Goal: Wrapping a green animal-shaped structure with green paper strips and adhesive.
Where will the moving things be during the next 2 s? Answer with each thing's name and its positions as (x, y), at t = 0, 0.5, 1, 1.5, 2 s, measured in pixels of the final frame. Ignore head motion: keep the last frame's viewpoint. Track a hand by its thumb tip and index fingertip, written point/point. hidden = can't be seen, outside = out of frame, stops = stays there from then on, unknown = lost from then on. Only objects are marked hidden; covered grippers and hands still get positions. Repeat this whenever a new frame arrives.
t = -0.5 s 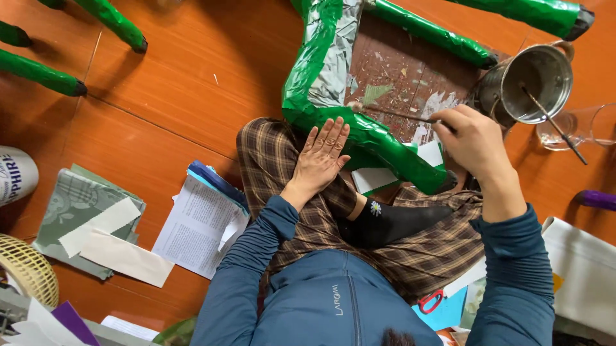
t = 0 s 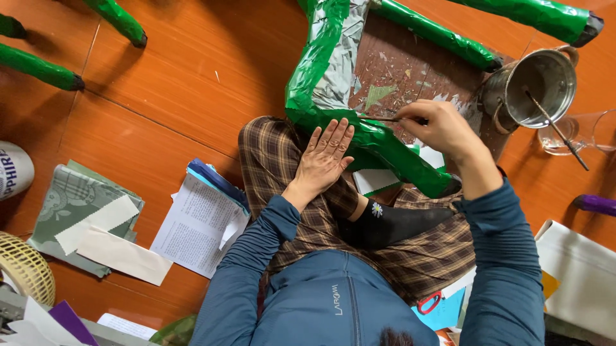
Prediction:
wooden-handled glue brush: (391, 119) (422, 125) (549, 126) (550, 131) (552, 139)
left hand: (354, 156)/(352, 127) (354, 151)/(353, 122) (353, 144)/(352, 118) (357, 145)/(357, 118) (344, 151)/(335, 120)
right hand: (405, 126)/(398, 116) (452, 141)/(449, 130) (552, 152)/(554, 146) (513, 123)/(515, 110) (341, 145)/(354, 112)

